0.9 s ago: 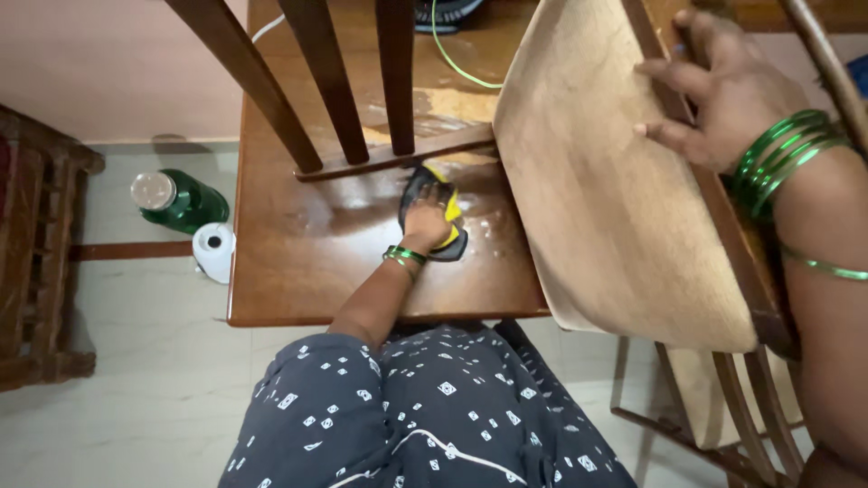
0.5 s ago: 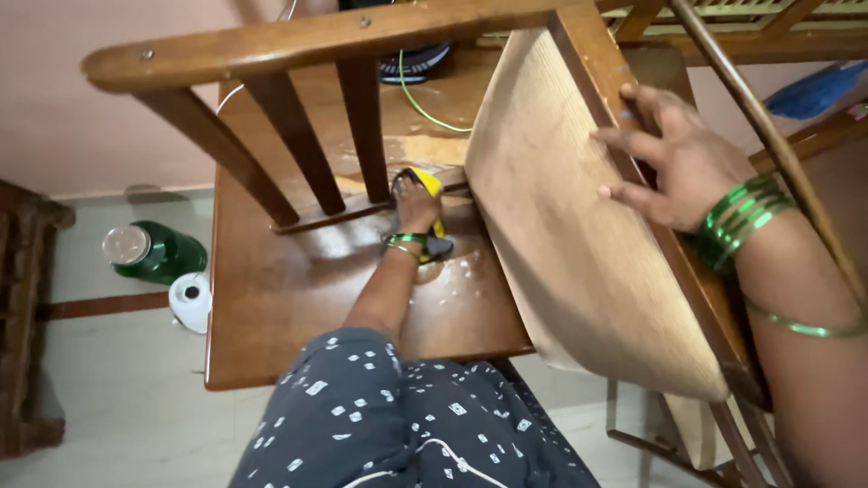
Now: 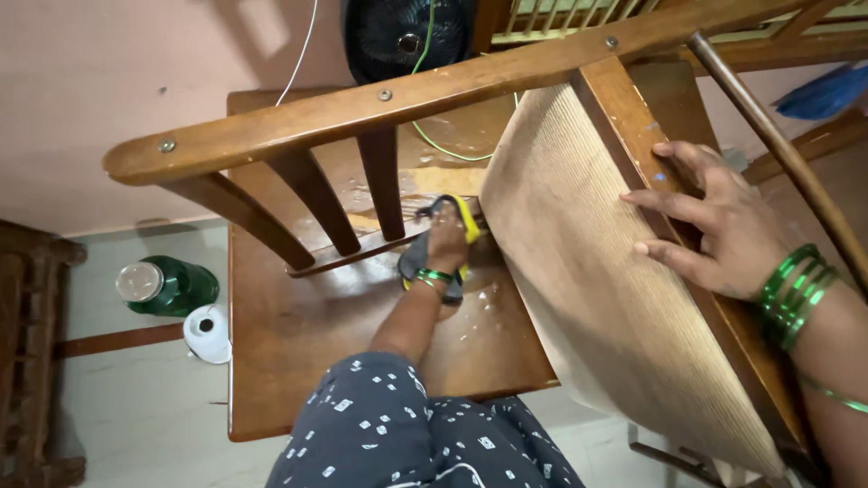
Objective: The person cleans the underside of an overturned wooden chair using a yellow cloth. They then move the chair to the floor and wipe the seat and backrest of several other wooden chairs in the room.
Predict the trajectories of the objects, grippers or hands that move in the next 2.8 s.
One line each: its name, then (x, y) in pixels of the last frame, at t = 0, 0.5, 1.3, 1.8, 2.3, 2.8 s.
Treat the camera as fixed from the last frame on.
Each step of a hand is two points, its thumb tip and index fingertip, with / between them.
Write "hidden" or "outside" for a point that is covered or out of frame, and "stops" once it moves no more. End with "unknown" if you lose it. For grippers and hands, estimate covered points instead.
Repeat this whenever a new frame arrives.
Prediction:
yellow and grey cloth: (448, 241) (404, 266) (404, 188) (380, 237) (368, 185) (399, 165)
left hand: (466, 239)/(460, 223) (401, 236)/(380, 238) (382, 166)/(381, 155) (333, 215)/(356, 200) (380, 180)/(363, 160) (410, 165)/(380, 142)
right hand: (644, 255)/(629, 203) (654, 249)/(639, 198) (657, 251)/(644, 193) (653, 261)/(642, 199) (658, 259)/(645, 197) (654, 267)/(643, 204)

